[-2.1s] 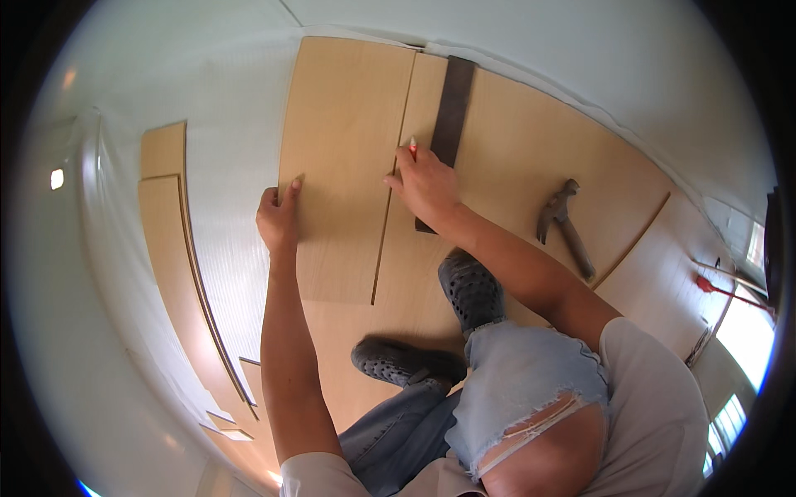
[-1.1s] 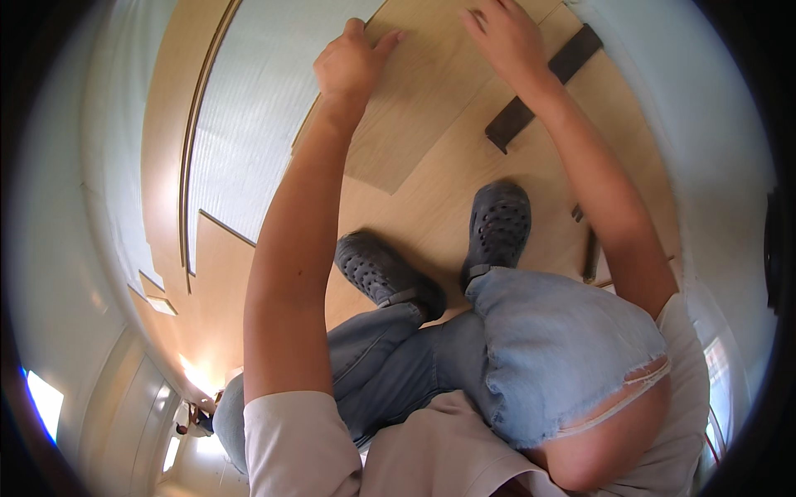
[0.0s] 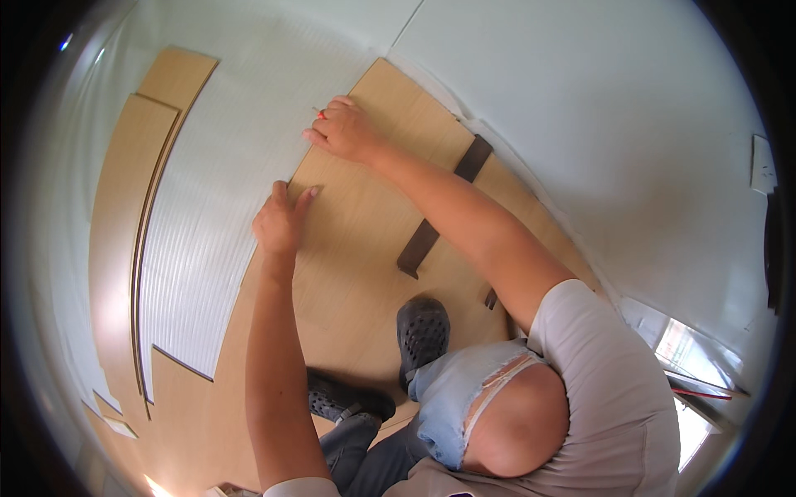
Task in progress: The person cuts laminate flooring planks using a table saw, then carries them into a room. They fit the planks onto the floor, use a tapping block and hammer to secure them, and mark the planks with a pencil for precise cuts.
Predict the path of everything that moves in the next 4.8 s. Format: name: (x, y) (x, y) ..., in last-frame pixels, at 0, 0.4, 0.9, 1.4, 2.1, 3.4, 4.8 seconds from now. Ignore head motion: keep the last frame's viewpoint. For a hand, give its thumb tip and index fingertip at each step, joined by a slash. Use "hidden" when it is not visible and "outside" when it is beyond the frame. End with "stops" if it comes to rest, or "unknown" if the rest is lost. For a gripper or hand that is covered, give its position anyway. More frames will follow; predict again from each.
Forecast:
short laminate plank: (346, 189) (329, 232) (352, 207) stops
red pencil: (320, 113) (323, 122) (400, 239) hidden hidden hidden hidden
white tapping block: (119, 427) (119, 427) (119, 427) (119, 427) (119, 427) (175, 455) (339, 268)
left hand: (313, 190)/(285, 198) (284, 190)/(270, 190) (201, 429)/(191, 421) (273, 430)/(265, 427) (205, 416)/(198, 422) (212, 418)/(206, 424) (291, 288)/(270, 243)
right hand: (308, 135)/(326, 136) (320, 131)/(322, 122) (389, 256)/(379, 247) (440, 175)/(424, 166) (135, 328)/(131, 327) (194, 425)/(168, 422) (372, 248)/(329, 229)

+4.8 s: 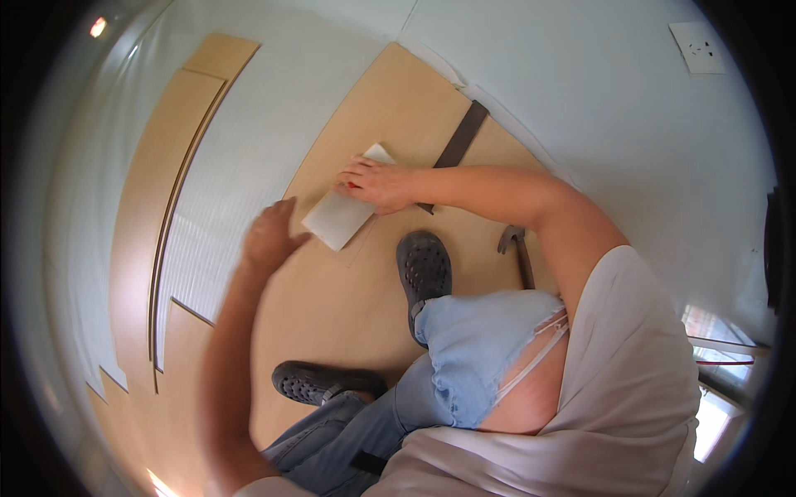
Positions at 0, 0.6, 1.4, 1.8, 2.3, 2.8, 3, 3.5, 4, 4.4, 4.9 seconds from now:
white tapping block: (348, 201) (318, 141) (307, 116) (311, 121) (311, 129) (311, 132) (302, 139) (294, 154) (297, 151) (288, 150) (288, 150)
claw hammer: (520, 255) (520, 247) (401, 102) hidden hidden hidden hidden hidden (461, 206) (500, 221) (494, 215)
left hand: (305, 239)/(289, 198) (307, 190)/(273, 154) (310, 157)/(272, 132) (310, 155)/(272, 129) (309, 158)/(270, 132) (307, 157)/(272, 131) (295, 180)/(264, 147) (287, 192)/(255, 159) (287, 204)/(266, 169) (402, 169)/(398, 149) (462, 153)/(442, 136)
right hand: (377, 207)/(340, 188) (523, 235)/(532, 226) (421, 112)/(426, 91) (269, 44)/(267, 46) (284, 64)/(283, 62) (276, 74)/(272, 72) (261, 85)/(256, 84) (251, 109)/(248, 108) (451, 217)/(459, 208) (488, 225)/(496, 224) (481, 221)/(491, 221)

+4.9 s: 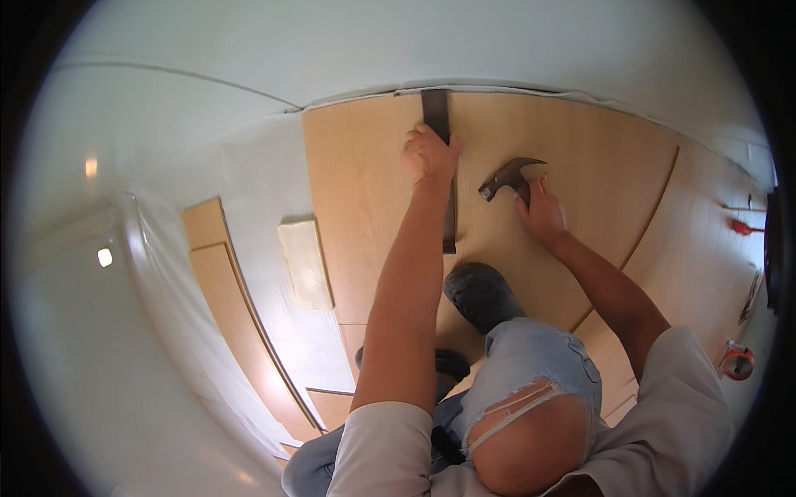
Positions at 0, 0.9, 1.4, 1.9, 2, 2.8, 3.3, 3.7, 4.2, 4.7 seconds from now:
red pencil: hidden hidden hidden (454, 149) (469, 190) (413, 267) (413, 280) (464, 264) (462, 196) (409, 214)
claw hammer: (524, 196) (531, 199) (517, 188) (439, 181) (452, 218) (409, 287) (406, 296) (447, 289) (443, 213) (393, 233)
dark metal pull bar: (444, 168) (368, 175) (363, 159) (364, 163) (363, 171) (364, 175) (369, 171) (367, 174) (365, 178) (365, 182)
left hand: (454, 140)/(423, 138) (376, 145)/(349, 150) (355, 145)/(349, 152) (357, 147)/(353, 151) (354, 143)/(349, 146) (351, 139)/(338, 129) (353, 136)/(345, 128) (353, 137)/(345, 127) (361, 114)/(342, 124) (361, 115)/(340, 122)
right hand: (520, 197)/(531, 187) (526, 202)/(537, 190) (511, 205)/(513, 181) (456, 184)/(452, 169) (469, 222)/(466, 209) (421, 302)/(420, 295) (423, 295)/(423, 291) (465, 294)/(463, 281) (446, 230)/(449, 219) (397, 238)/(406, 238)

